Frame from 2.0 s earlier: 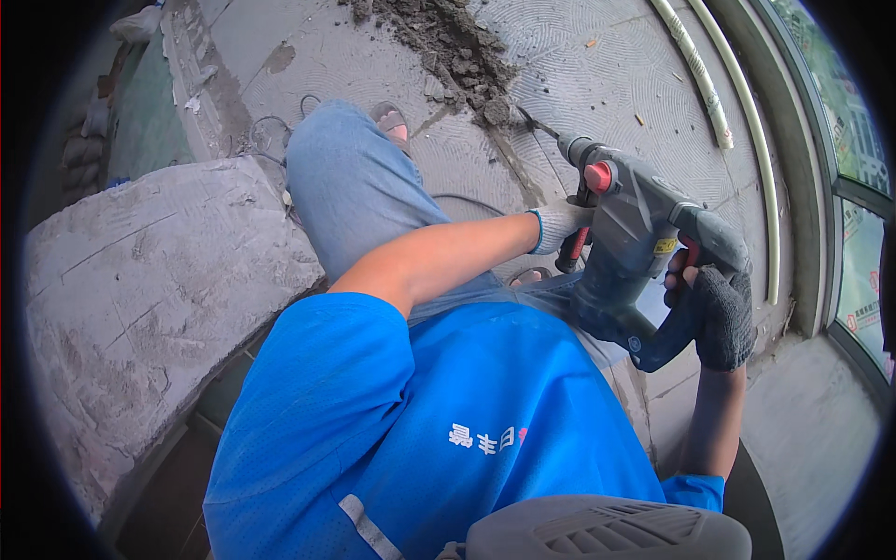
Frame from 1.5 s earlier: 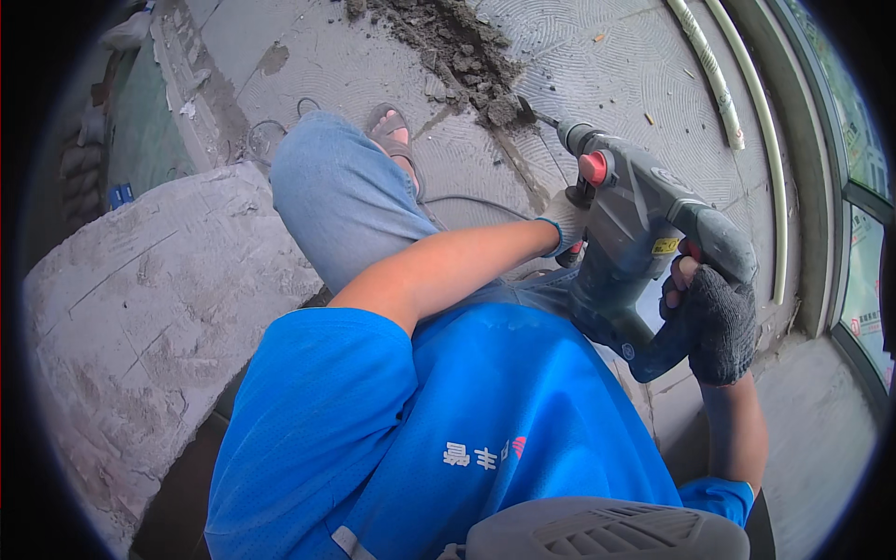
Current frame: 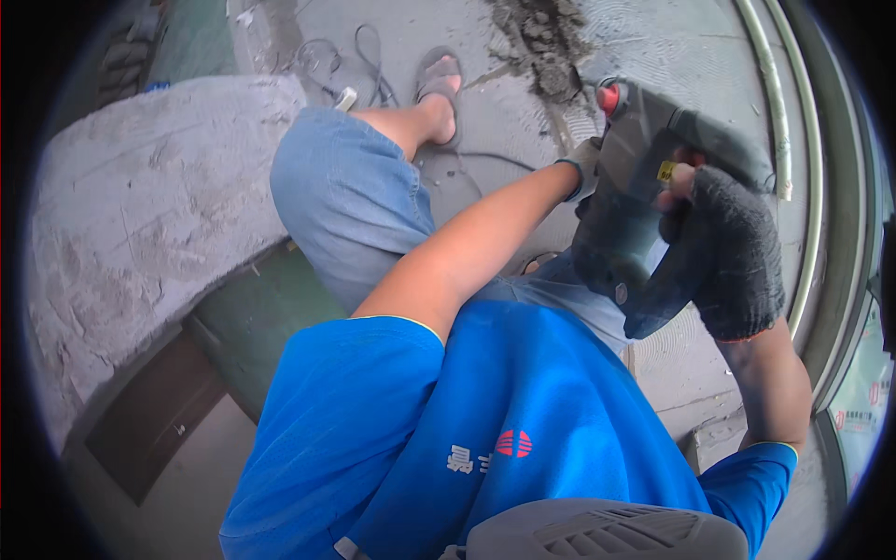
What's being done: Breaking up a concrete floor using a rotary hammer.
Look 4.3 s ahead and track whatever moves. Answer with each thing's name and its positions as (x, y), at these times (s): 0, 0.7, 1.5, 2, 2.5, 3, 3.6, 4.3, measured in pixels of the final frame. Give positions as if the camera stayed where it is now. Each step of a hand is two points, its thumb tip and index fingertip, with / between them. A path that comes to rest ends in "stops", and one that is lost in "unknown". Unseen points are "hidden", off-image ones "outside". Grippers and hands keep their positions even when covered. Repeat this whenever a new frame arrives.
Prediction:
gray-green rotary hammer: (647, 182) (649, 187) (620, 190) (607, 191) (592, 186) (625, 271) (638, 290) (633, 267)
left hand: (625, 163)/(632, 157) (599, 153)/(609, 154) (608, 166)/(619, 168) (594, 170)/(595, 174) (583, 160)/(577, 161) (602, 250)/(613, 245) (613, 263)/(621, 261) (613, 241)/(626, 241)
right hand: (685, 172)/(675, 155) (647, 193)/(642, 168) (616, 233)/(622, 228) (612, 227)/(613, 222) (616, 231)/(618, 225) (636, 349)/(643, 330) (661, 360)/(657, 355) (653, 325)/(661, 320)

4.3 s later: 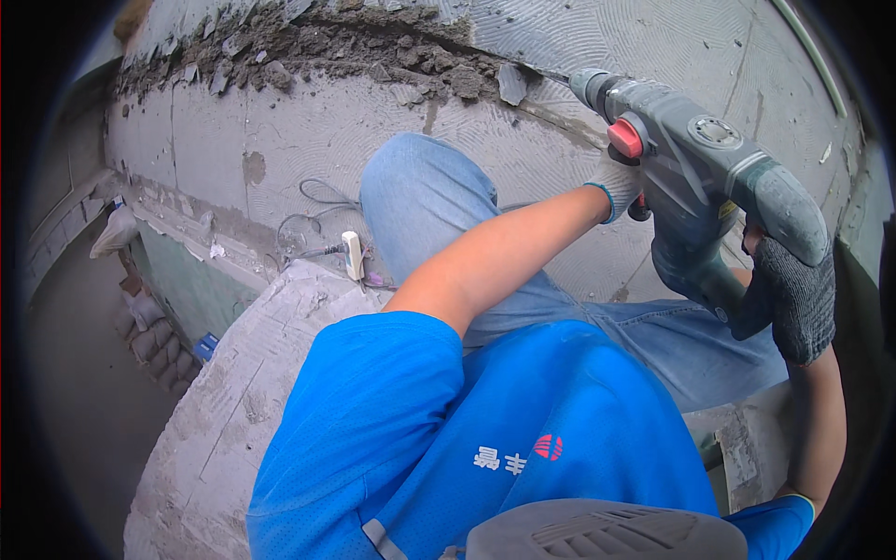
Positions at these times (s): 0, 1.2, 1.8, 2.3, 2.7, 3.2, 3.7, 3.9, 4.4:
gray-green rotary hammer: (689, 175) (685, 173) (669, 181) (662, 183) (662, 180) (652, 168) (638, 166) (629, 163) (621, 155)
left hand: (651, 158)/(660, 147) (646, 162)/(644, 163) (624, 171)/(623, 178) (617, 166)/(617, 175) (621, 157)/(620, 166) (609, 151)/(612, 160) (602, 145)/(607, 145) (597, 141)/(599, 137) (593, 136)/(592, 127)
right hand: (751, 236)/(753, 218) (754, 231)/(746, 203) (739, 237)/(733, 216) (730, 238)/(721, 213) (723, 234)/(717, 209) (721, 221)/(712, 201) (704, 218)/(699, 204) (696, 210)/(691, 195) (681, 206)/(675, 192)

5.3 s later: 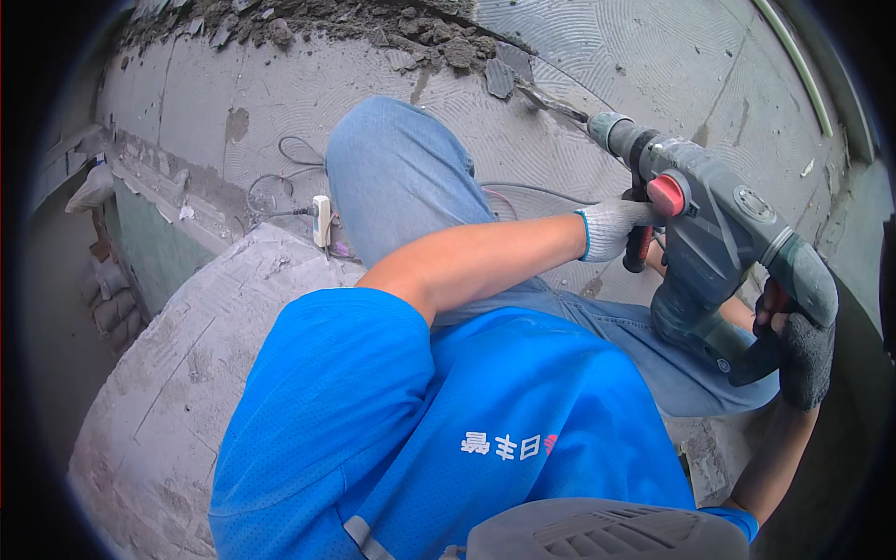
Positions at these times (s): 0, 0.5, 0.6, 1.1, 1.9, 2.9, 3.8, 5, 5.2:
gray-green rotary hammer: (714, 235) (681, 210) (676, 210) (680, 210) (671, 202) (631, 166) (540, 91) (736, 213) (721, 175)
left hand: (669, 215)/(671, 202) (641, 175)/(650, 171) (641, 180)/(651, 170) (637, 197)/(646, 180) (628, 176)/(630, 167) (580, 133)/(593, 133) (507, 67)/(528, 59) (690, 207)/(695, 206) (680, 170)/(681, 167)
right hand: (778, 320)/(774, 278) (735, 278)/(742, 266) (736, 275)/(745, 253) (729, 259)/(734, 233) (719, 247)/(720, 236) (677, 239)/(686, 195) (589, 139)/(587, 111) (806, 289)/(798, 238) (793, 215)/(787, 197)

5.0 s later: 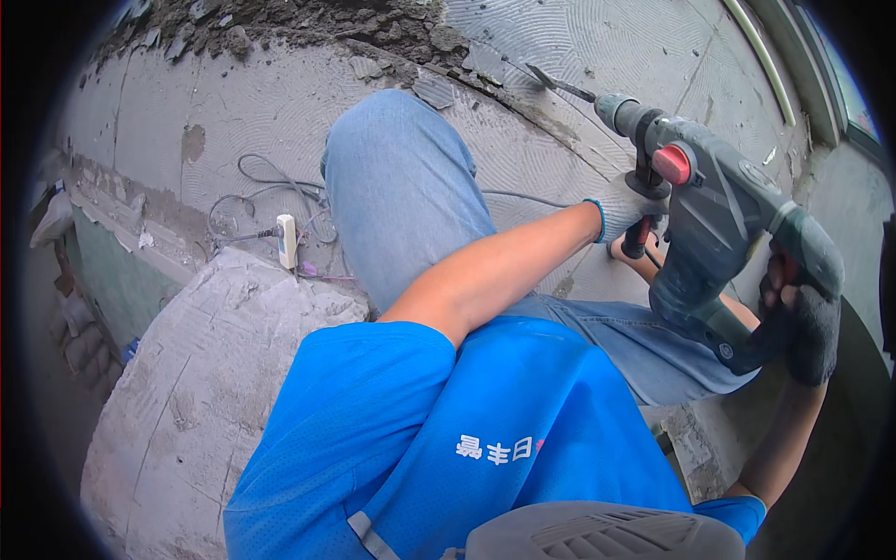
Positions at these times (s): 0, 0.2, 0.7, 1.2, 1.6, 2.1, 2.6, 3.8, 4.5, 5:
gray-green rotary hammer: (714, 217) (699, 181) (707, 146) (663, 158) (634, 175) (643, 160) (717, 247) (672, 214) (605, 180) (513, 110)
left hand: (666, 209)/(670, 207) (654, 172)/(655, 168) (651, 139)/(655, 145) (617, 141)/(613, 146) (577, 143)/(575, 133) (589, 126)/(581, 139) (656, 223)/(629, 212) (605, 182)/(581, 181) (533, 157)/(518, 154) (447, 101)/(426, 91)
right hand: (786, 290)/(775, 241) (774, 225)/(766, 205) (793, 137)/(774, 122) (737, 193)/(719, 170) (703, 230)/(694, 224) (703, 197)/(693, 180) (779, 272)/(762, 254) (750, 226)/(743, 221) (671, 183)/(664, 180) (588, 111)/(585, 114)

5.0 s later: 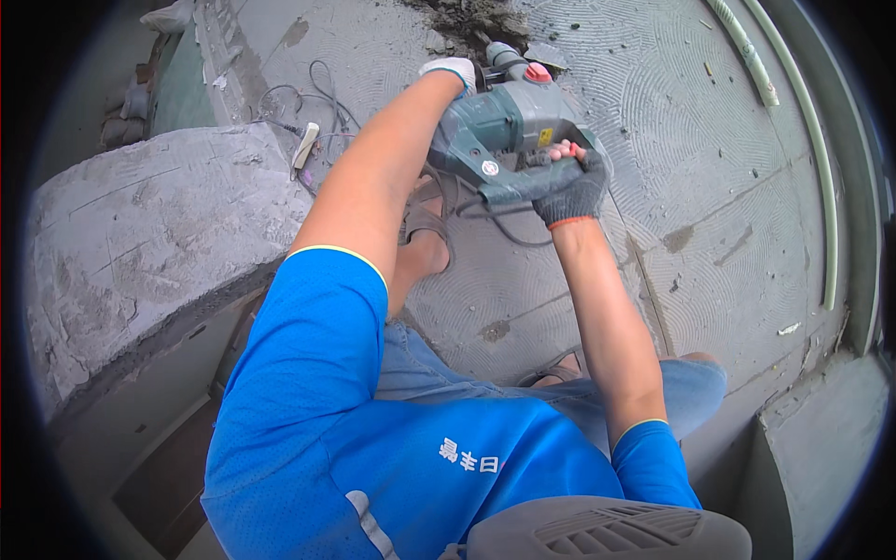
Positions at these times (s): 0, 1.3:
gray-green rotary hammer: (518, 126) (574, 235)
left hand: (474, 99)/(465, 86) (513, 189)/(524, 181)
right hand: (578, 147)/(574, 149) (642, 281)/(631, 267)

